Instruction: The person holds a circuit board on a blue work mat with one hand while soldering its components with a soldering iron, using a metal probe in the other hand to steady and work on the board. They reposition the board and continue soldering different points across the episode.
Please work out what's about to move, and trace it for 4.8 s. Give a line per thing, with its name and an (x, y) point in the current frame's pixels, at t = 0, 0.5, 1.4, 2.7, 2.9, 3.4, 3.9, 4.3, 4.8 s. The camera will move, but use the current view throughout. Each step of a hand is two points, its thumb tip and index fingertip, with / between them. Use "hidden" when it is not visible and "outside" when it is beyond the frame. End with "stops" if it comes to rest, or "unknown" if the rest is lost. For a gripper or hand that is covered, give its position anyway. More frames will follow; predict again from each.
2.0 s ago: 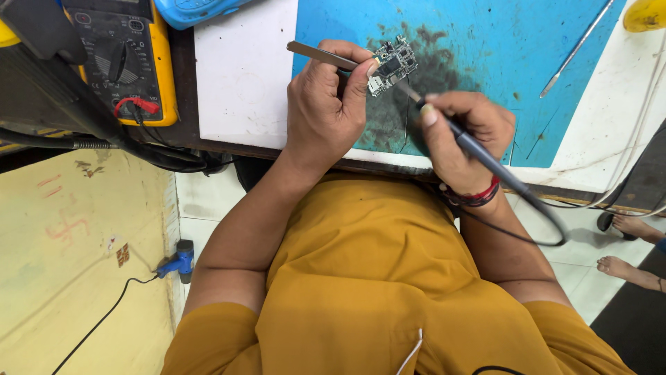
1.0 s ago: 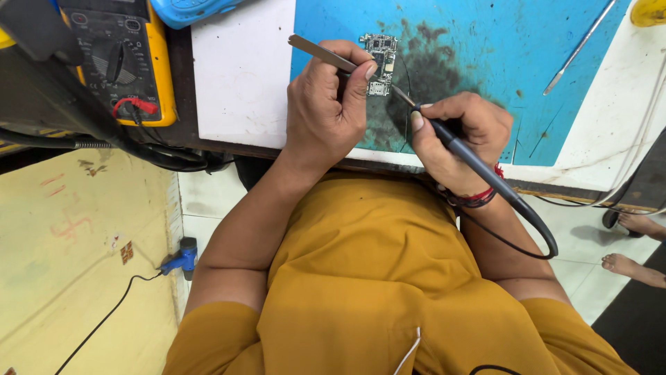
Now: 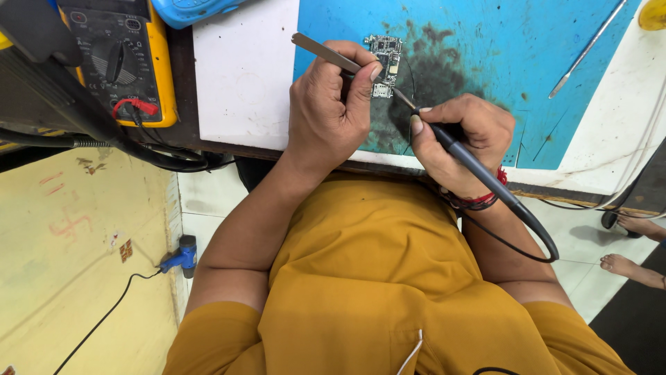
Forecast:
dark grey soldering iron: (463, 155) (464, 153) (466, 156) (463, 153) (461, 152) (466, 154) (448, 160) stops
right hand: (418, 119)/(430, 116) (420, 117)/(432, 114) (422, 119)/(432, 117) (418, 117)/(429, 113) (417, 119)/(427, 113) (420, 114)/(431, 113) (405, 121)/(423, 114) stops

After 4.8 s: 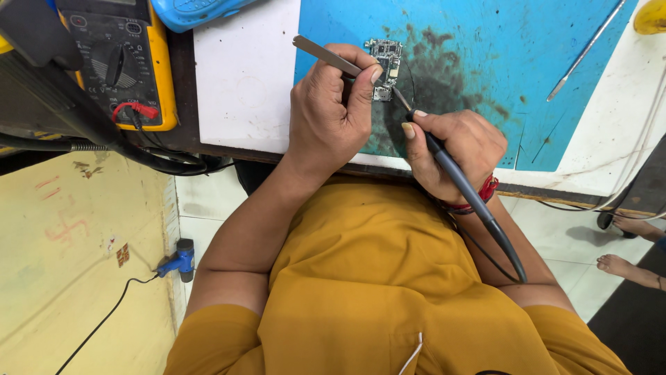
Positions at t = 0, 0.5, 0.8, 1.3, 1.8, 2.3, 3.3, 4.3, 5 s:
dark grey soldering iron: (445, 160) (444, 162) (452, 162) (425, 120) (478, 147) (471, 149) (467, 151) stops
right hand: (407, 122)/(421, 117) (407, 120)/(421, 118) (421, 116)/(425, 106) (401, 94)/(425, 50) (435, 107)/(443, 108) (429, 106)/(434, 113) stops

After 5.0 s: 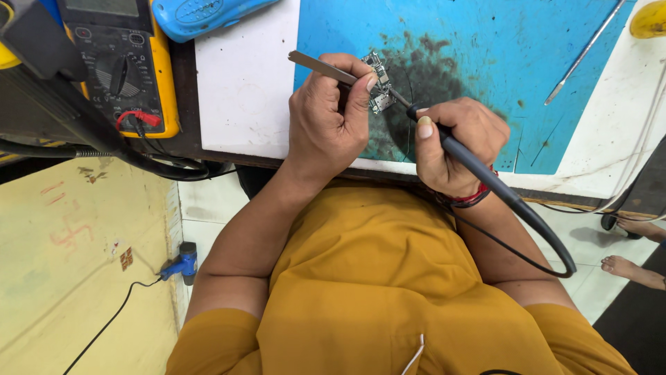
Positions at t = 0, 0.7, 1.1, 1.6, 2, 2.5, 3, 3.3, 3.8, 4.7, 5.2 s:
small circuit board: (378, 82) (370, 80) (368, 80) (387, 73) (396, 71) (391, 78) stops
metal tweezers: (330, 71) (280, 73) (271, 129) (273, 120) (302, 52) (317, 66) (322, 68) (325, 72) (329, 75) stops
dark grey soldering iron: (465, 156) (411, 115) (387, 92) (406, 85) (429, 94) (464, 138) (457, 151) (461, 162) stops
left hand: (372, 73)/(364, 75) (311, 67)/(303, 55) (306, 107)/(292, 103) (308, 105)/(295, 96) (342, 52)/(335, 42) (364, 69)/(356, 67) (368, 71)/(358, 71) (371, 74)/(362, 71) (373, 78)/(362, 77) stops
right hand: (426, 112)/(430, 116) (391, 121)/(394, 71) (359, 103)/(375, 43) (357, 94)/(404, 36) (390, 76)/(433, 30) (433, 104)/(443, 88) (420, 114)/(430, 112) (415, 119)/(425, 120) stops

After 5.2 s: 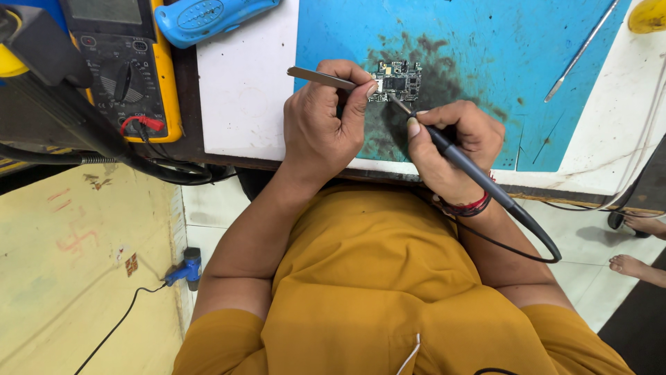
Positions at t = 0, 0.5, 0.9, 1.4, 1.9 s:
dark grey soldering iron: (465, 164) (449, 157) (441, 136) (441, 163) (439, 162)
right hand: (416, 123)/(425, 123) (415, 116)/(428, 98) (418, 111)/(439, 84) (410, 125)/(420, 123) (408, 125)/(417, 121)

